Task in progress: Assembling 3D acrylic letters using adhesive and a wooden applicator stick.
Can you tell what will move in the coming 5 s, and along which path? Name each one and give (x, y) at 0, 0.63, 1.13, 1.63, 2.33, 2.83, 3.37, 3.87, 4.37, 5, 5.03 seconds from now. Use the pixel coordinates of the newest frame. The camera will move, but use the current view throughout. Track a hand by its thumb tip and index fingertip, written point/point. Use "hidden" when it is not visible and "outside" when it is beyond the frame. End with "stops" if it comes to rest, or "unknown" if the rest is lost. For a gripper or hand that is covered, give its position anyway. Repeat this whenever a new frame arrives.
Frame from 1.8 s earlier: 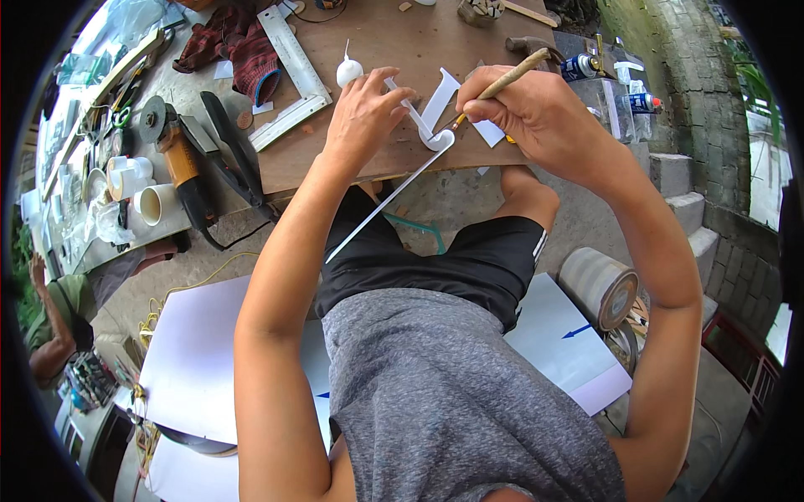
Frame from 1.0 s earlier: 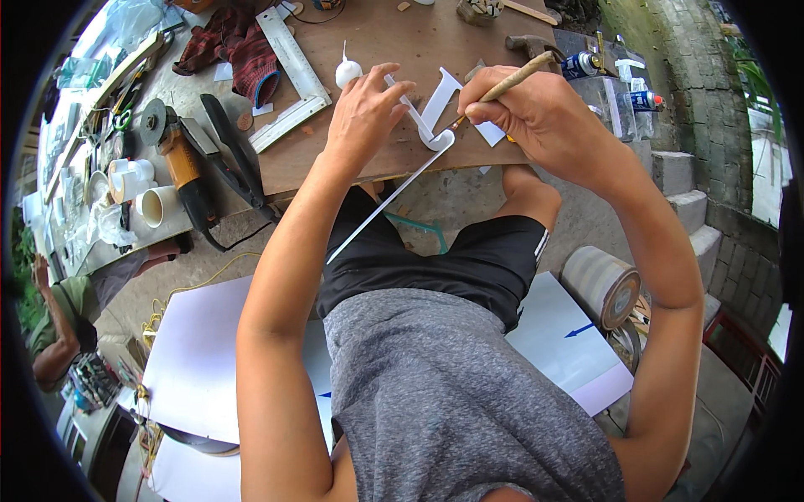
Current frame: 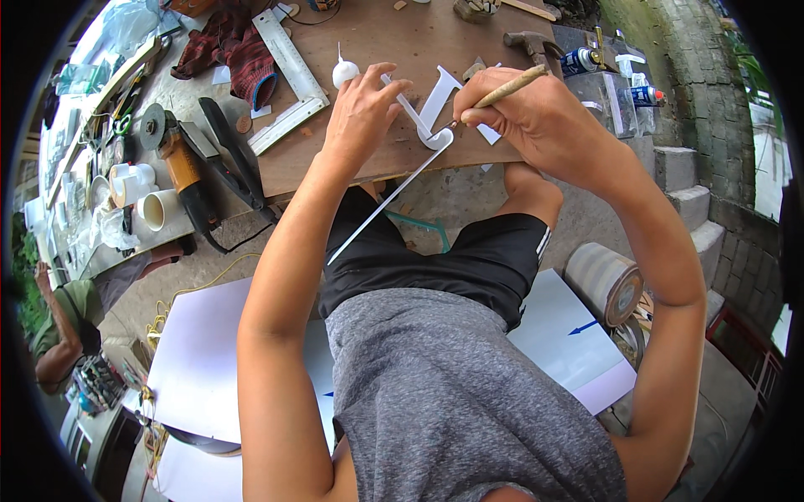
wooden applicator stick: (502, 92) (518, 86) (517, 86) (505, 92) (491, 97) (501, 102) (731, 216) (616, 131) (626, 100) stops
right hand: (466, 119)/(473, 112) (482, 112)/(476, 105) (480, 114)/(476, 101) (470, 118)/(477, 110) (470, 123)/(470, 112) (481, 126)/(481, 112) (733, 189)/(728, 145) (614, 134)/(613, 124) (612, 104)/(615, 101) (605, 97)/(607, 93) (605, 97)/(607, 93)

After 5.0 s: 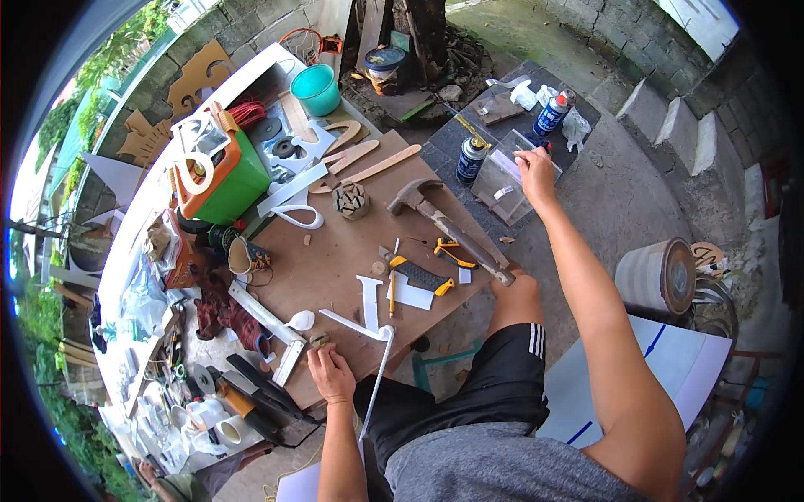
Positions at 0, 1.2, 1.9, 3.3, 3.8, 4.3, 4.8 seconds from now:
wooden applicator stick: (529, 147) (507, 149) (515, 139) hidden hidden (523, 146) (537, 151)
right hand: (517, 159)/(516, 153) (510, 152)/(511, 147) (521, 154)/(527, 144) (495, 136)/(495, 135) (493, 139)/(497, 134) (538, 165)/(543, 159) (523, 159)/(522, 153)

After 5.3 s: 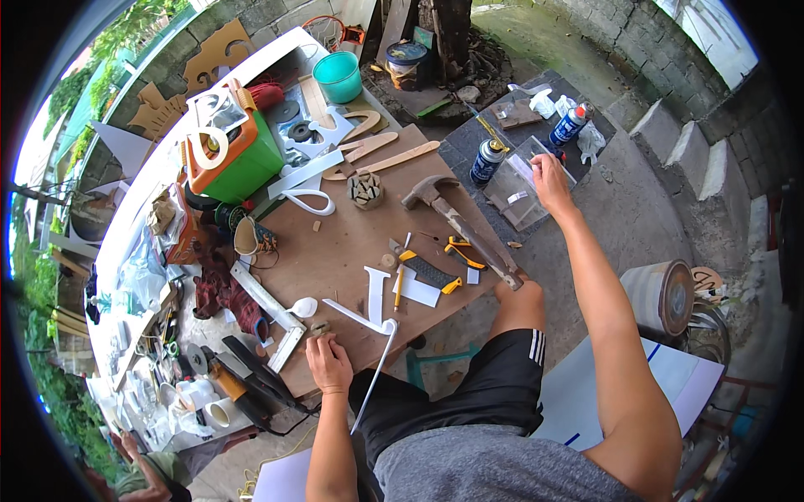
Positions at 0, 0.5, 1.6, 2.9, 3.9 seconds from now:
wooden applicator stick: (553, 159) (552, 160) (553, 160) (552, 160) (541, 182)
right hand: (535, 166)/(535, 160) (529, 167)/(534, 161) (530, 166)/(534, 162) (540, 162)/(548, 146) (516, 292)/(521, 289)

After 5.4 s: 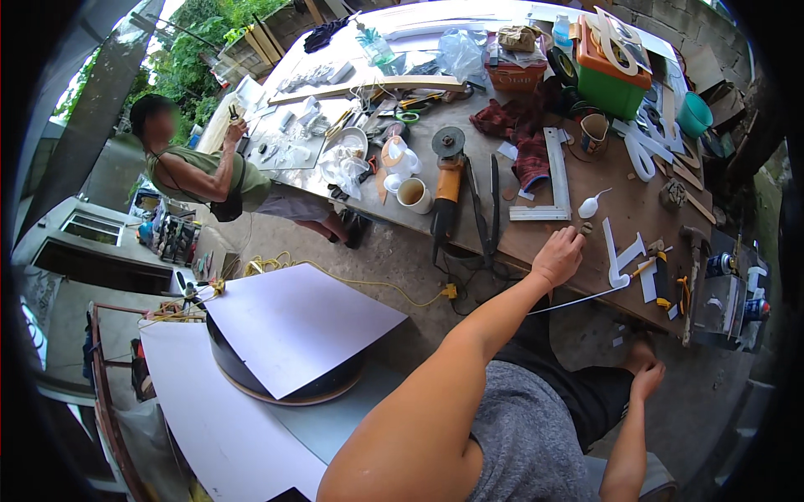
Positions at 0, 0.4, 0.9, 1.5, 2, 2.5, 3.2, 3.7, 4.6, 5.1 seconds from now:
left hand: (577, 251)/(578, 244) (559, 261)/(565, 257) (512, 286)/(515, 278) (515, 264)/(518, 261) (504, 286)/(511, 288) (539, 277)/(538, 275) (593, 269)/(585, 272) (598, 281)/(589, 279) (601, 283)/(591, 278) (581, 263)/(583, 261)

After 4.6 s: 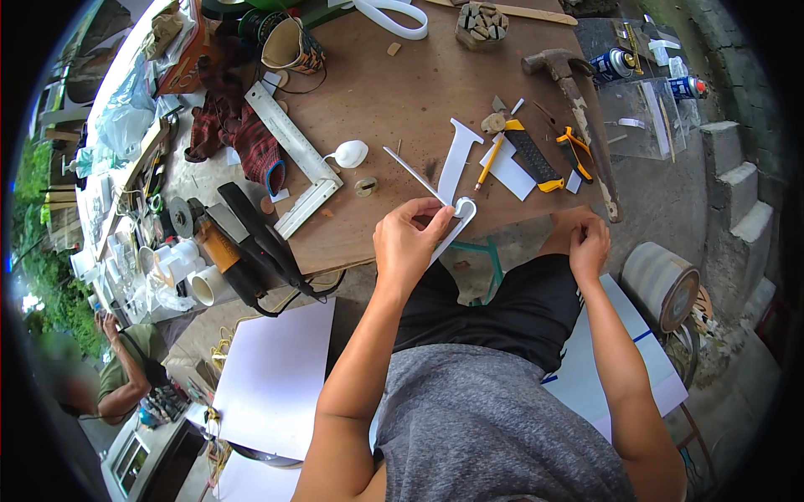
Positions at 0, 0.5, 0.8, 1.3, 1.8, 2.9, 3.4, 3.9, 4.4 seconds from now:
left hand: (447, 211)/(435, 206) (407, 204)/(407, 200) (410, 201)/(411, 195) (411, 203)/(412, 197) (410, 197)/(409, 191) (411, 192)/(408, 188) (411, 193)/(409, 189) (439, 235)/(433, 217) (444, 248)/(452, 225)

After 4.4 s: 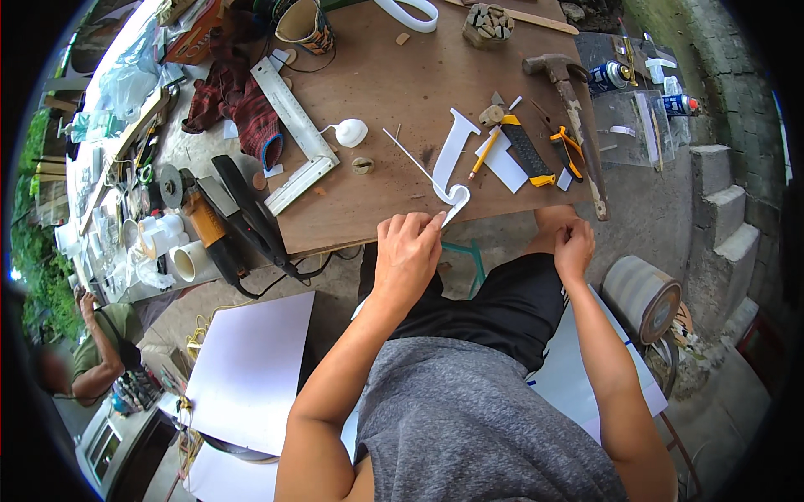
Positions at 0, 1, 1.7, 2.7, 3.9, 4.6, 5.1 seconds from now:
small round brown weight: (491, 115) (491, 115) (491, 115) (471, 123) stops
left hand: (434, 237)/(444, 214) (447, 228)/(442, 204) (421, 267)/(399, 242) (418, 270)/(402, 248) (410, 229)/(432, 198) (364, 211)/(365, 201) (382, 222)/(383, 213)
right hand: (564, 228)/(567, 226) (562, 228)/(567, 226) (551, 234)/(555, 236) (473, 135)/(466, 110) (513, 241)/(516, 224) (543, 251)/(545, 237) (556, 257)/(557, 249)

